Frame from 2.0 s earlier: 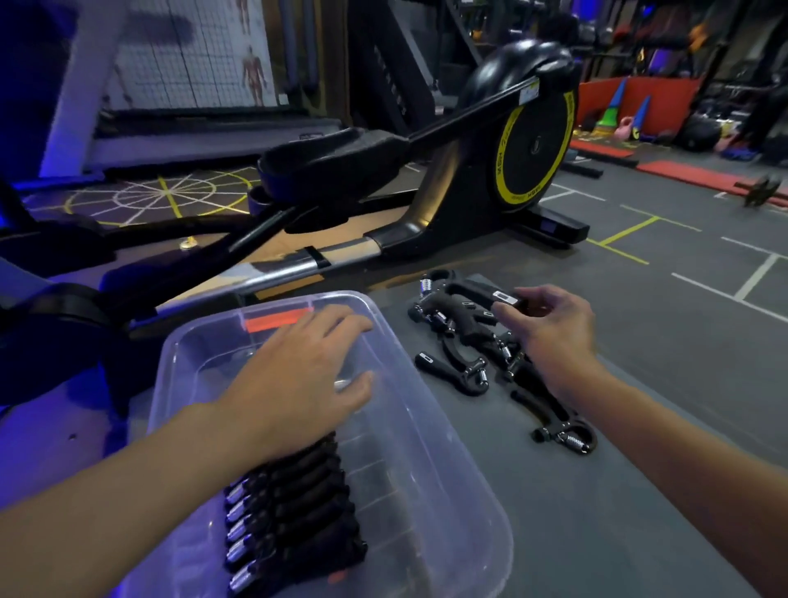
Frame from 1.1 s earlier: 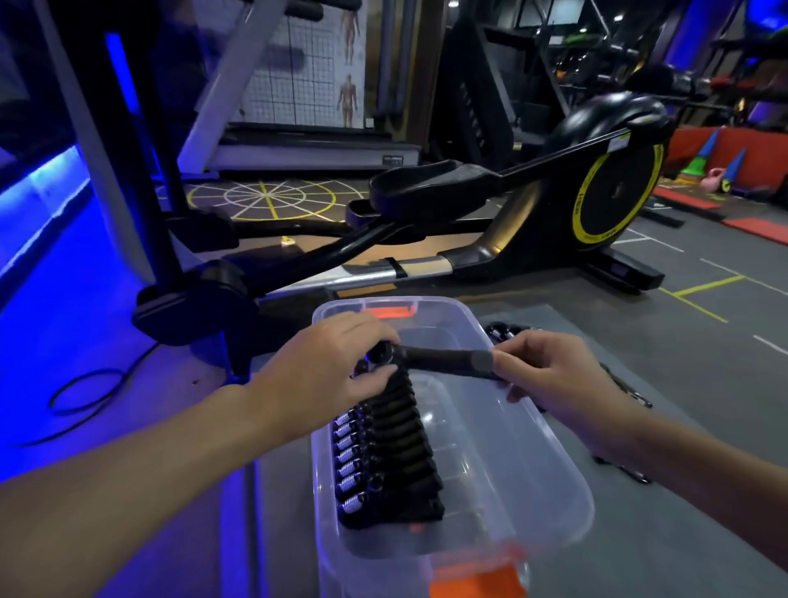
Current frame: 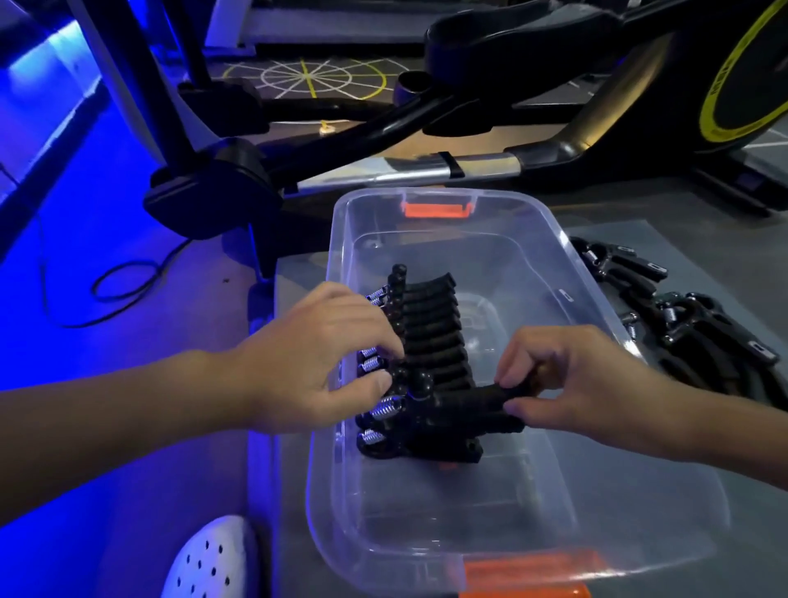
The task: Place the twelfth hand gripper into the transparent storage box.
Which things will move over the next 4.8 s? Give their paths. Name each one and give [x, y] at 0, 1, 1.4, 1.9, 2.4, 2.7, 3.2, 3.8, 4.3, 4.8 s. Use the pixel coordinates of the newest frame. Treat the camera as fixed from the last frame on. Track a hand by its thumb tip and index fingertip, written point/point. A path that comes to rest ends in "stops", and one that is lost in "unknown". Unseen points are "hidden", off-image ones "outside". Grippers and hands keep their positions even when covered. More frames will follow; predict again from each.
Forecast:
black hand gripper: [443, 413] [414, 455] [415, 462] [417, 469] [417, 467] [418, 462] [417, 465] [445, 468] stops
left hand: [392, 370]/[400, 359] [369, 375]/[389, 356] [367, 375]/[389, 356] [366, 375]/[388, 358] [367, 375]/[387, 359] [366, 374]/[388, 360] [368, 372]/[386, 361] [407, 333]/[422, 324] [662, 351]/[628, 306] [668, 361]/[632, 312]
right hand: [503, 408]/[505, 387] [461, 451]/[464, 440] [468, 458]/[471, 441] [465, 446]/[490, 412] [471, 447]/[486, 415] [472, 446]/[486, 415] [466, 462]/[479, 419] [521, 367]/[517, 356] [651, 390]/[658, 375] [607, 361]/[616, 334]

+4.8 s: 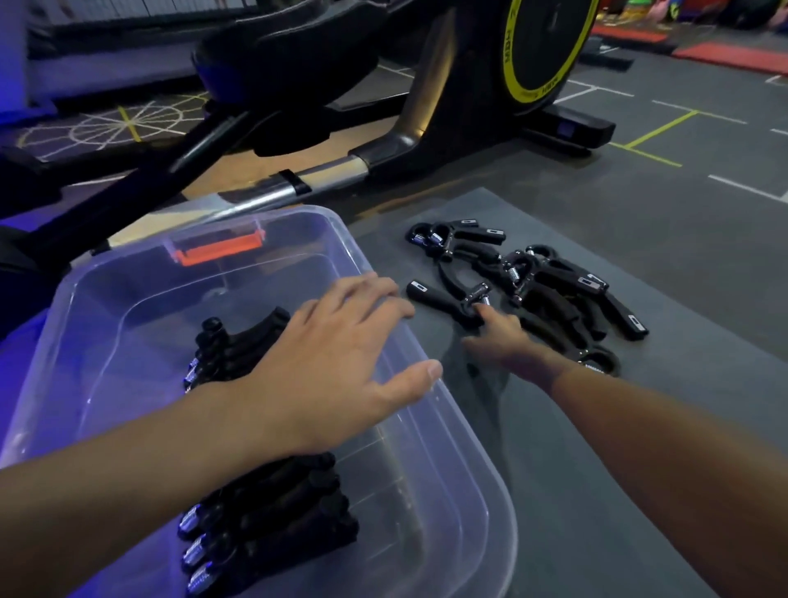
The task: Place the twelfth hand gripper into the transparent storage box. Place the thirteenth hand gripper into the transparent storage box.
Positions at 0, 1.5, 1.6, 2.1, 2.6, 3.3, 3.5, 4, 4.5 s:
transparent storage box with orange latches: [259, 419] [257, 456] [255, 458] [261, 445] [254, 436] [257, 434] [257, 436] [278, 426] [259, 433]
black hand gripper: [453, 297] hidden hidden hidden hidden hidden hidden [460, 344] [460, 344]
left hand: [436, 362]/[421, 307] [91, 468]/[73, 445] [83, 453]/[59, 455] [135, 444]/[102, 429] [95, 421]/[71, 447] [77, 448]/[88, 489] [86, 469]/[96, 487] [139, 311]/[126, 272] [115, 296]/[120, 297]
right hand: [466, 342]/[471, 311] [395, 470]/[411, 356] [398, 462]/[413, 360] [380, 426]/[407, 349] [365, 367]/[385, 297] [377, 339]/[383, 279] [381, 345]/[387, 286] [424, 457]/[490, 376] [395, 436]/[494, 332]

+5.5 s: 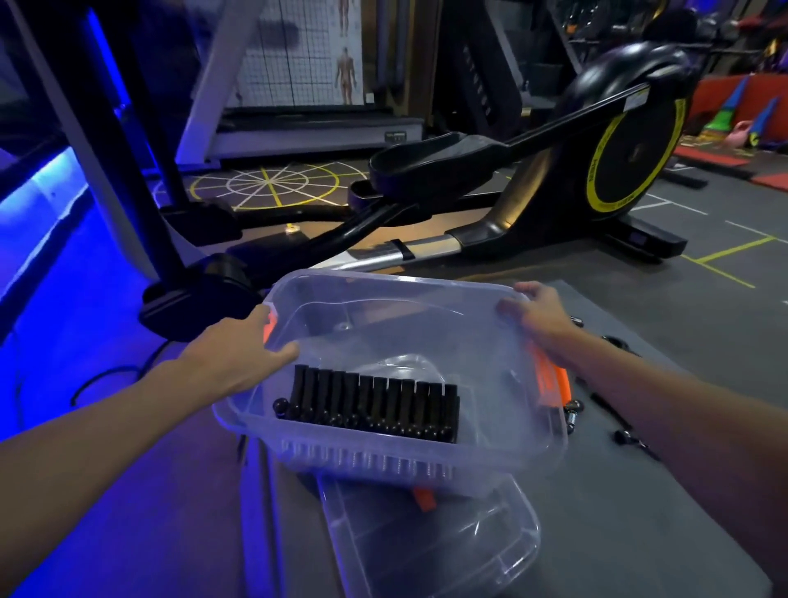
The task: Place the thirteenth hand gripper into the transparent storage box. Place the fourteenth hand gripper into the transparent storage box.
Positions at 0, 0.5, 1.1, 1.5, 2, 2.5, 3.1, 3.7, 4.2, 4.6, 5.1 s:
transparent storage box with orange latches: [400, 382] [395, 380] [396, 388] [397, 392] [379, 387] stops
black hand gripper: [547, 400] [547, 400] [547, 400] [547, 400] [547, 400] [548, 401] [548, 423] [611, 332] [479, 339] [458, 363] [471, 382]
left hand: [296, 342]/[272, 307] [298, 345]/[275, 303] [306, 368]/[277, 345] [348, 349]/[333, 309] [566, 403]/[550, 369] [566, 424]/[585, 377] [559, 422]/[562, 379] [567, 347]/[576, 315] [473, 299]/[469, 260] [467, 325]/[466, 297] [473, 341]/[469, 335]
right hand: [496, 304]/[513, 289] [482, 350]/[502, 304] [495, 375]/[518, 314] [507, 364]/[519, 323] [557, 419]/[572, 404] [541, 432]/[567, 391] [544, 448]/[553, 439] [627, 353]/[630, 335] [496, 351]/[487, 336] [470, 370]/[456, 358] [489, 394]/[476, 384]

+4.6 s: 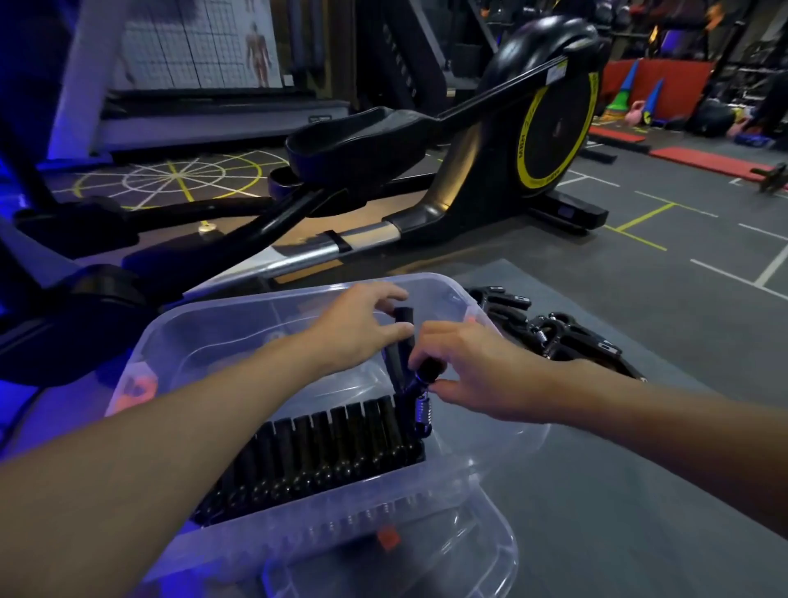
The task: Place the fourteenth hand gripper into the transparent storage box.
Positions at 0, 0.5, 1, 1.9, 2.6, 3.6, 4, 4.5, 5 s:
black hand gripper: [409, 374] [427, 394] [435, 411] [419, 427] [424, 433] stops
left hand: [415, 326]/[411, 292] [424, 343]/[419, 336] [430, 369]/[432, 360] [424, 393]/[418, 377] [425, 409]/[417, 386] [422, 409]/[413, 388] [424, 413]/[417, 387] [434, 382]/[425, 366] [516, 348]/[500, 319]
right hand: [424, 382]/[406, 370] [449, 407]/[433, 397] [474, 392]/[469, 315] [476, 396]/[462, 313] [477, 393]/[463, 313] [478, 391]/[463, 314] [476, 392]/[463, 314] [474, 386]/[465, 311] [563, 393]/[570, 382]

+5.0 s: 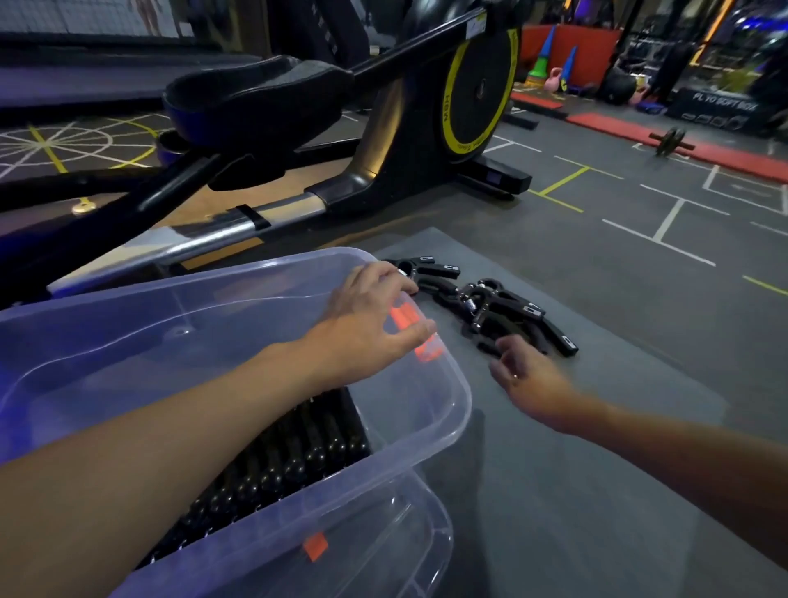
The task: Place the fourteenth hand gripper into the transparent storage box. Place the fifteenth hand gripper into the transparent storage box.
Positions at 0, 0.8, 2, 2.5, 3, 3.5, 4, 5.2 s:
black hand gripper: [499, 349] [497, 379] [395, 264] [365, 293] [359, 362] [368, 390] [369, 401] [364, 411]
left hand: [433, 325]/[418, 293] [446, 329]/[424, 298] [362, 223]/[347, 187] [352, 235]/[336, 210] [345, 309]/[342, 297] [369, 346]/[363, 328] [372, 370]/[367, 354] [359, 390]/[352, 369]
right hand: [489, 363]/[496, 351] [491, 406]/[510, 361] [388, 272]/[419, 236] [364, 326]/[387, 279] [393, 411]/[404, 317] [384, 416]/[391, 313] stops

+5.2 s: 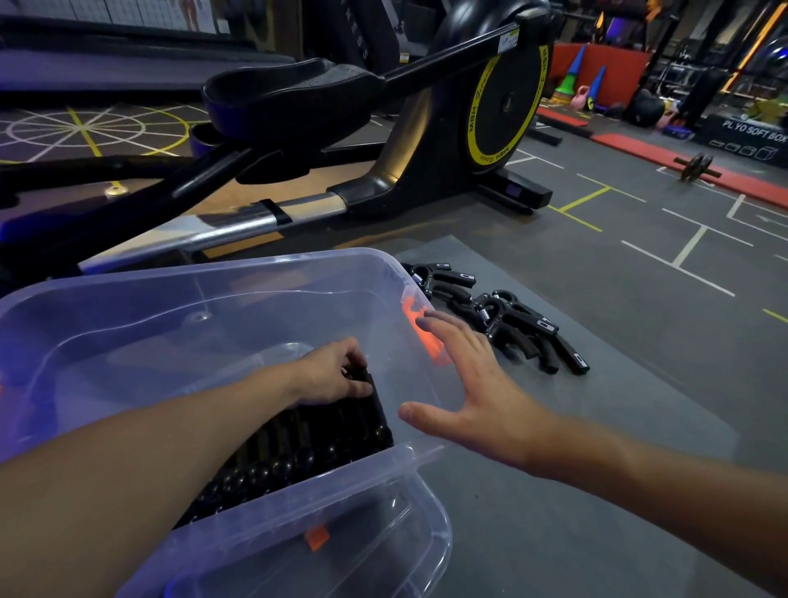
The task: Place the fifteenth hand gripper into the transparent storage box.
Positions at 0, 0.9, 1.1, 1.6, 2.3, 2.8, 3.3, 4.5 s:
left hand: [371, 388]/[365, 367] [383, 407]/[366, 371] [390, 404]/[369, 370] [392, 443]/[384, 413] [373, 459]/[387, 419] [365, 395]/[369, 370] [375, 381]/[371, 383] [386, 383]/[370, 383]

